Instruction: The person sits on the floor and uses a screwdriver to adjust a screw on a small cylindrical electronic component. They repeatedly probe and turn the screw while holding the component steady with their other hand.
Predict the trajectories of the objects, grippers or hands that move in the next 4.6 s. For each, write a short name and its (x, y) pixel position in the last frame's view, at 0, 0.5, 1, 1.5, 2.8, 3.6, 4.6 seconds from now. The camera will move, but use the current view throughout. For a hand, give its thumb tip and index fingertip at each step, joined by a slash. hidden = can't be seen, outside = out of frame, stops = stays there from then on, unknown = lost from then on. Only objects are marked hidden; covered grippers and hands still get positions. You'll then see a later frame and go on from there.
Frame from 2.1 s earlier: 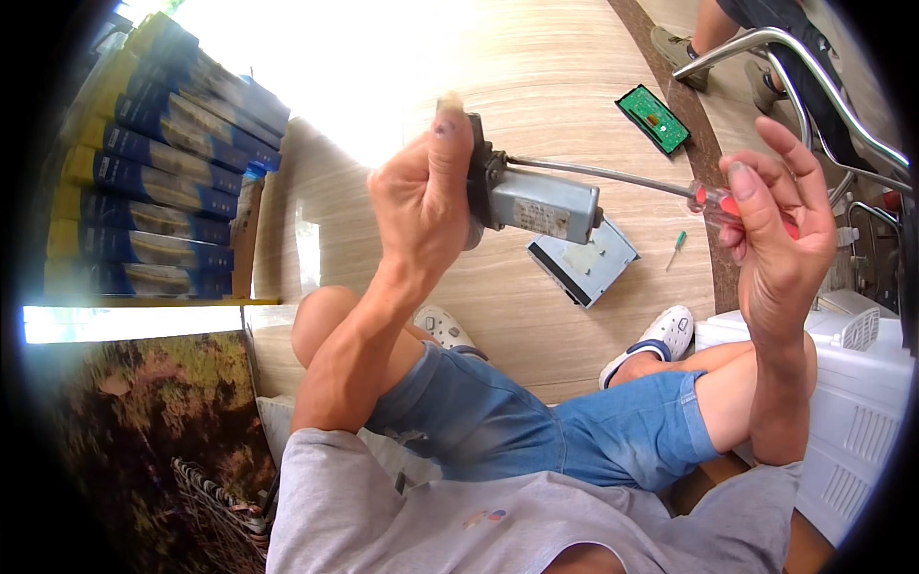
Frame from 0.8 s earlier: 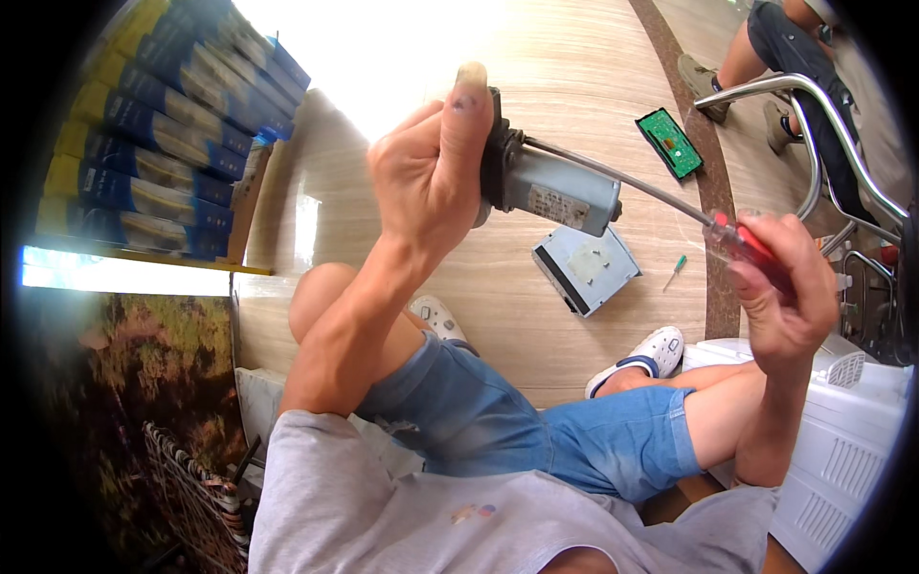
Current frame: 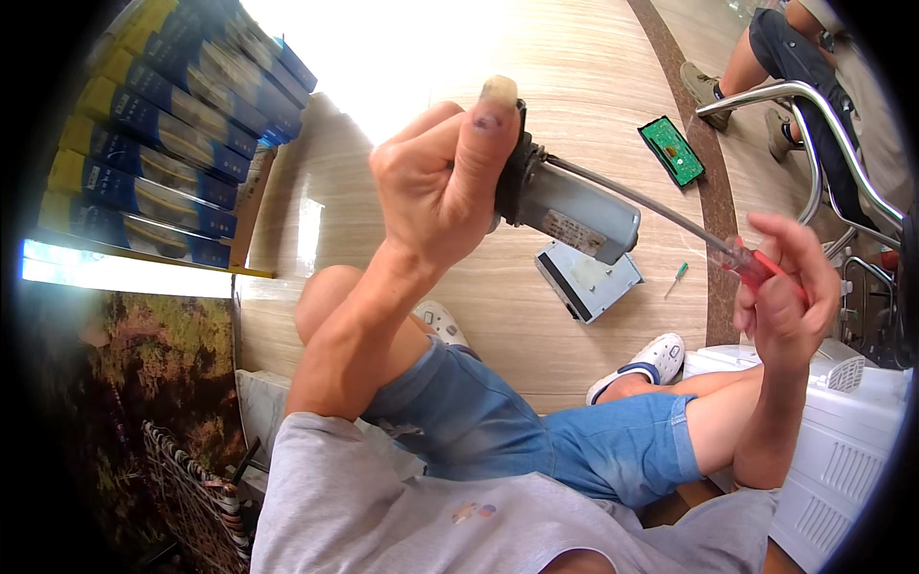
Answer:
red-handled screwdriver: (688, 225) (692, 217) (700, 207) (700, 206) (720, 213) (710, 220) (707, 222)
left hand: (501, 102)/(485, 165) (475, 94)/(463, 169) (490, 88)/(472, 175) (479, 83)/(480, 160) (490, 83)/(502, 177) (496, 79)/(510, 176) (498, 83)/(510, 178)
right hand: (771, 275)/(752, 234) (760, 269)/(764, 213) (791, 248)/(791, 188) (807, 241)/(804, 190) (821, 281)/(831, 215) (795, 280)/(814, 231) (792, 290)/(809, 260)

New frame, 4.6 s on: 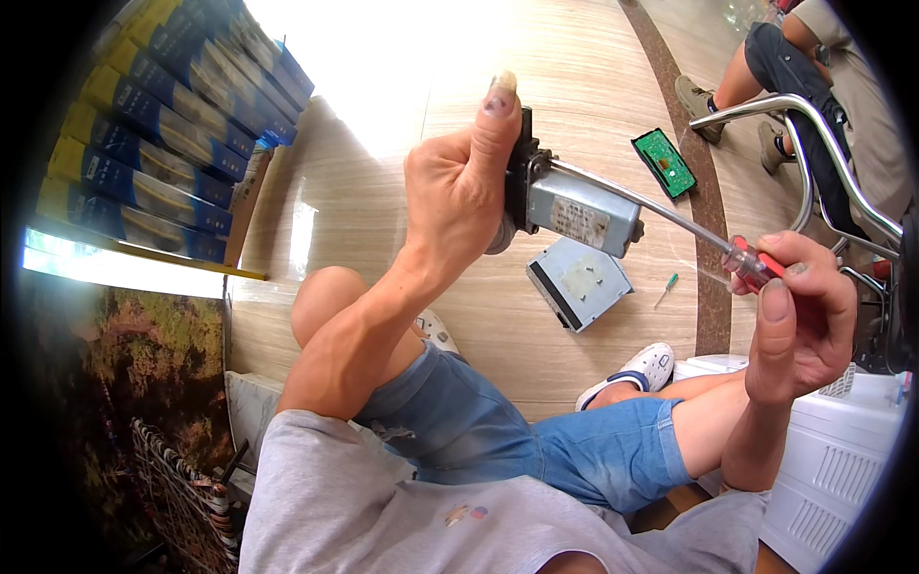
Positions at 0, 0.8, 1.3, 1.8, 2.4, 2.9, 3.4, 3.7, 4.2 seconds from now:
silver electric motor with black gear housing: (563, 204) (563, 206) (555, 200) (547, 198) (543, 190) (549, 192) (553, 198) stops
red-handled screwdriver: (698, 230) (699, 229) (689, 232) (659, 245) (671, 228) (680, 229) stops
left hand: (500, 92)/(508, 185) (498, 88)/(510, 187) (489, 90)/(501, 184) (494, 103)/(488, 174) (486, 88)/(490, 173) (496, 88)/(500, 170) stops
right hand: (781, 294)/(797, 266) (796, 287)/(806, 255) (790, 300)/(802, 260) (732, 295)/(704, 287) (777, 273)/(788, 200) (782, 273)/(783, 216) (806, 278)/(799, 209) (795, 272)/(794, 205) (802, 304)/(786, 223)

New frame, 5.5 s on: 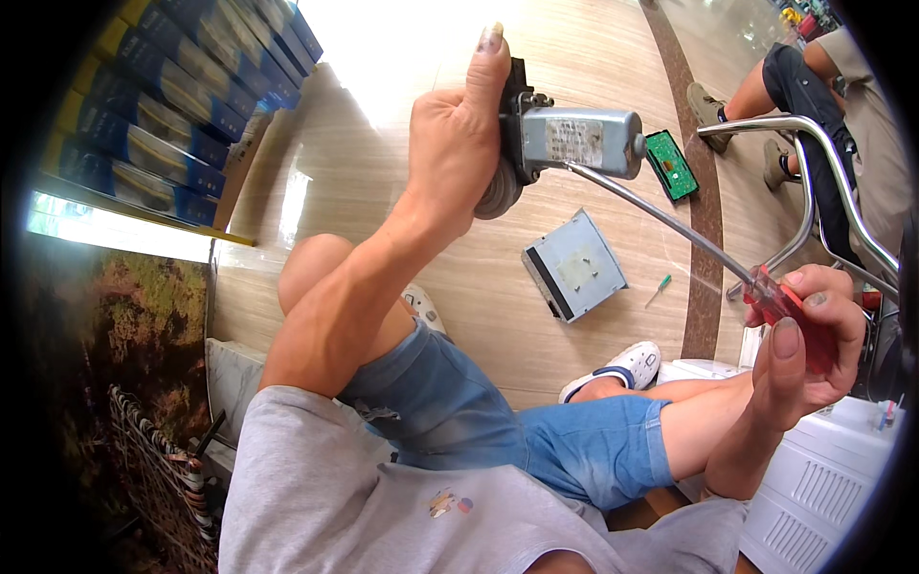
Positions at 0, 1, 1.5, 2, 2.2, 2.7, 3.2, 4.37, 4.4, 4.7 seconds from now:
silver electric motor with black gear housing: (553, 139) (548, 132) (552, 141) (573, 172) (571, 173) (572, 176) (574, 179) (575, 177) (572, 178) (561, 172)
red-handled screwdriver: (712, 250) (690, 242) (689, 245) (688, 246) (680, 250) (678, 253) (677, 256) (674, 248) (670, 248) (657, 239)
left hand: (494, 43)/(508, 137) (495, 48)/(519, 95) (501, 48)/(535, 108) (530, 63)/(547, 128) (527, 69)/(535, 144) (536, 55)/(554, 127) (541, 65)/(545, 144) (554, 72)/(536, 149) (557, 73)/(538, 148) (543, 59)/(532, 142)
right hand: (787, 337)/(813, 288) (771, 309)/(787, 269) (766, 306)/(784, 272) (769, 267)/(755, 257) (745, 281)/(738, 255) (752, 286)/(744, 255) (753, 287)/(747, 253) (732, 283)/(737, 252) (736, 278)/(734, 253) (701, 285)/(715, 247)

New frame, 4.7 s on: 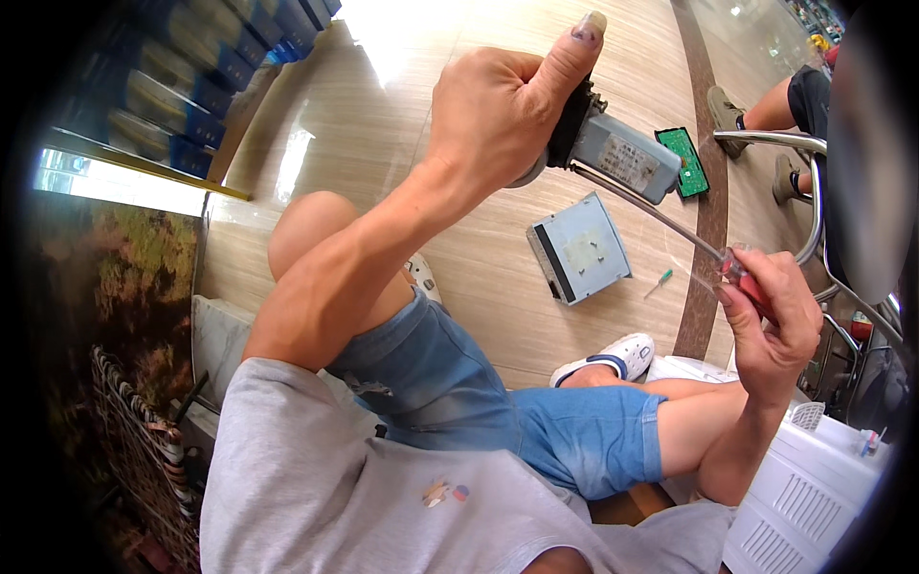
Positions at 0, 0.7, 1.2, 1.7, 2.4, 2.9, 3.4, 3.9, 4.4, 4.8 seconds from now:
silver electric motor with black gear housing: (602, 149) (599, 154) (601, 175) (597, 178) (587, 161) (589, 167) (593, 179) (595, 182) (592, 178) (605, 168)
red-handled screwdriver: (685, 232) (680, 238) (673, 257) (667, 259) (693, 252) (715, 227) (698, 228) (697, 232) (692, 231) (718, 201)
left hand: (603, 31)/(572, 115) (601, 41)/(560, 120) (604, 69)/(560, 136) (594, 71)/(546, 142) (568, 56)/(532, 139) (563, 60)/(544, 141) (575, 73)/(548, 154) (582, 76)/(547, 157) (580, 75)/(546, 152) (574, 73)/(550, 156)
right hand: (722, 284)/(742, 249) (718, 290)/(737, 253) (706, 294)/(721, 265) (697, 294)/(707, 267) (727, 293)/(743, 260) (749, 279)/(763, 244) (733, 274)/(738, 244) (728, 277)/(736, 248) (733, 267)/(734, 221) (798, 234)/(791, 200)

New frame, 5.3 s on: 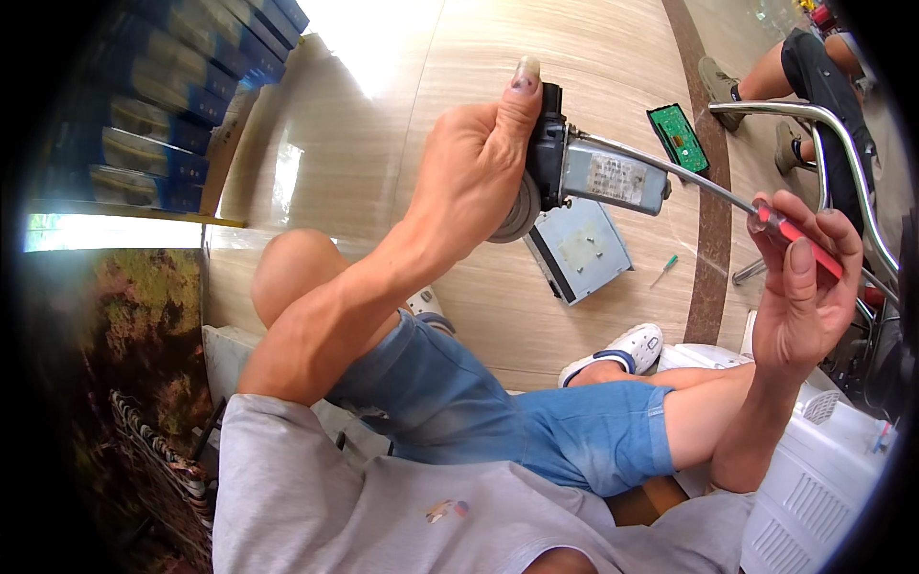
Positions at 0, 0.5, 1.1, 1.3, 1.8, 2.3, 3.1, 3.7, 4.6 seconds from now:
silver electric motor with black gear housing: (589, 169) (595, 178) (601, 188) (597, 187) (595, 187) (589, 178) (586, 182) (589, 192) (589, 201)
red-handled screwdriver: (721, 191) (727, 190) (735, 201) (735, 201) (734, 203) (726, 199) (726, 205) (769, 236) (747, 236)
left hand: (528, 70)/(530, 166) (543, 82)/(526, 171) (551, 89)/(527, 179) (551, 90)/(527, 183) (547, 95)/(530, 186) (545, 84)/(543, 172) (561, 85)/(552, 164) (552, 76)/(553, 157) (551, 76)/(551, 163)
right hand: (806, 252)/(820, 199) (822, 244)/(830, 197) (820, 236)/(839, 188) (836, 255)/(849, 195) (820, 263)/(843, 204) (813, 271)/(830, 218) (808, 263)/(828, 213) (849, 327)/(876, 276) (822, 325)/(854, 280)

